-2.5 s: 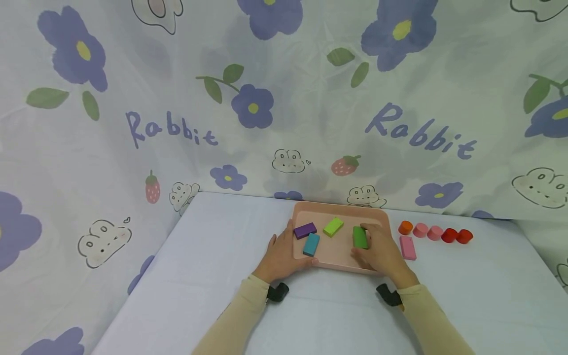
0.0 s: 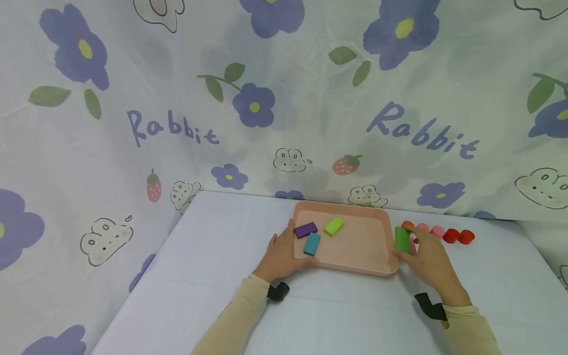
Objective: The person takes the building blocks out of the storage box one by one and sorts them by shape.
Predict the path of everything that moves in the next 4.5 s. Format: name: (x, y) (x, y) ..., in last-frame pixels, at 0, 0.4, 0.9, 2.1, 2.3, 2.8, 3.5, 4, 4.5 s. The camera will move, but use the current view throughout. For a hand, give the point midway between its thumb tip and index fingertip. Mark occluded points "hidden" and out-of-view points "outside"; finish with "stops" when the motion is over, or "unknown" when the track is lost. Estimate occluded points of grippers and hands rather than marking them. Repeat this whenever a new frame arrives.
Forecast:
green rectangular block: (402, 240) (411, 239) (419, 239) (427, 244) stops
right hand: (392, 244) (400, 242) (407, 243) (417, 249) (416, 249) (416, 251) (416, 251) (414, 248) (407, 240)

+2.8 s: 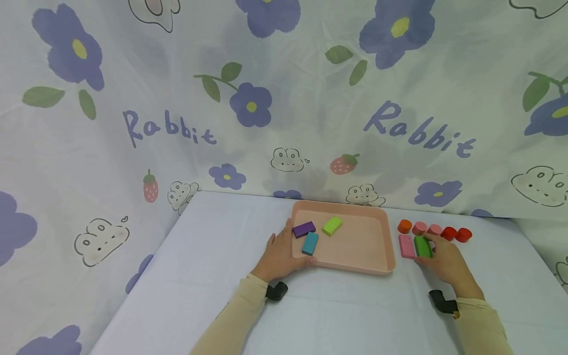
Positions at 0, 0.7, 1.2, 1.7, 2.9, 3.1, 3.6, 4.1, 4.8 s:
right hand: (413, 250) (413, 250) (411, 247) (405, 239) (372, 216) (365, 213) (350, 208) (337, 207) (323, 219)

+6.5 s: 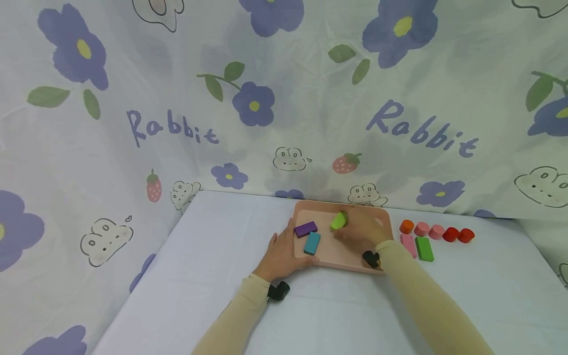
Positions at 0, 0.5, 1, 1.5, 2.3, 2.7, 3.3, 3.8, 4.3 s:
lime rectangular block: (338, 221) (344, 221) (353, 220) (366, 223) (390, 232) (404, 237) (422, 243) (435, 244) (441, 244)
right hand: (326, 224) (332, 222) (340, 221) (355, 223) (381, 234) (394, 240) (414, 246) (427, 248) (434, 247)

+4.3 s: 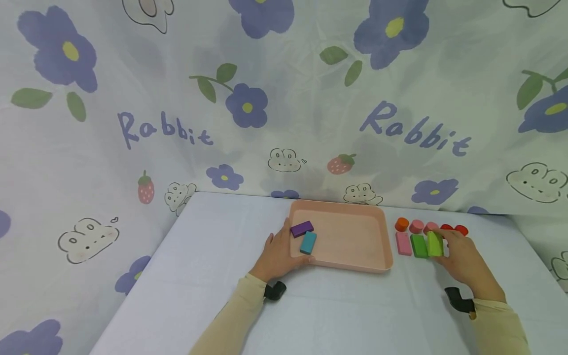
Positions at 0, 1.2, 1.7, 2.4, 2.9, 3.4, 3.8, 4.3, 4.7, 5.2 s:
right hand: (428, 247) (429, 253) (428, 251) (405, 245) (384, 238) (361, 237) (346, 239) (325, 240) (313, 239) (303, 242)

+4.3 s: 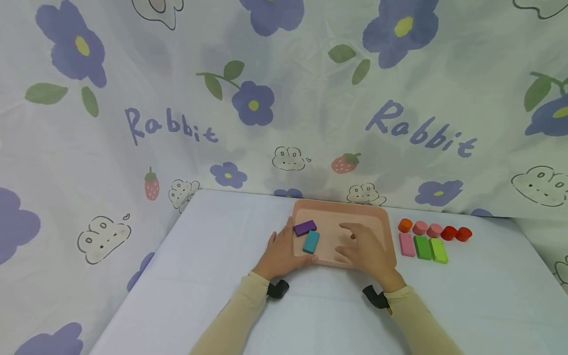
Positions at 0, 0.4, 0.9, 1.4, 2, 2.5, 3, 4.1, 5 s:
blue rectangular block: (311, 243) (311, 243) (311, 243) (311, 242) (313, 242) (316, 241) (328, 238) (366, 236) (405, 241)
right hand: (330, 238) (317, 238) (307, 240) (303, 243) (304, 244) (306, 243) (320, 240) (358, 239) (398, 244)

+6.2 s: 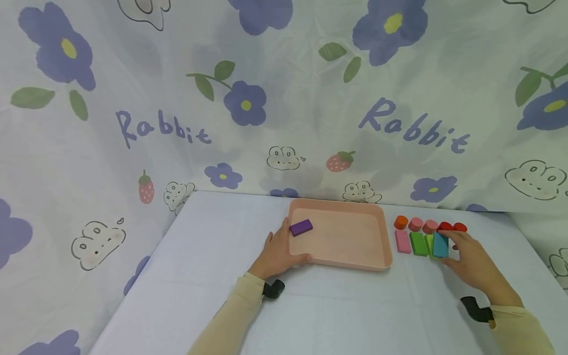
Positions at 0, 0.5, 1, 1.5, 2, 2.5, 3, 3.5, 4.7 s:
right hand: (434, 250) (445, 250) (447, 250) (446, 253) (449, 249) (431, 242) (407, 235) (383, 229) (331, 228)

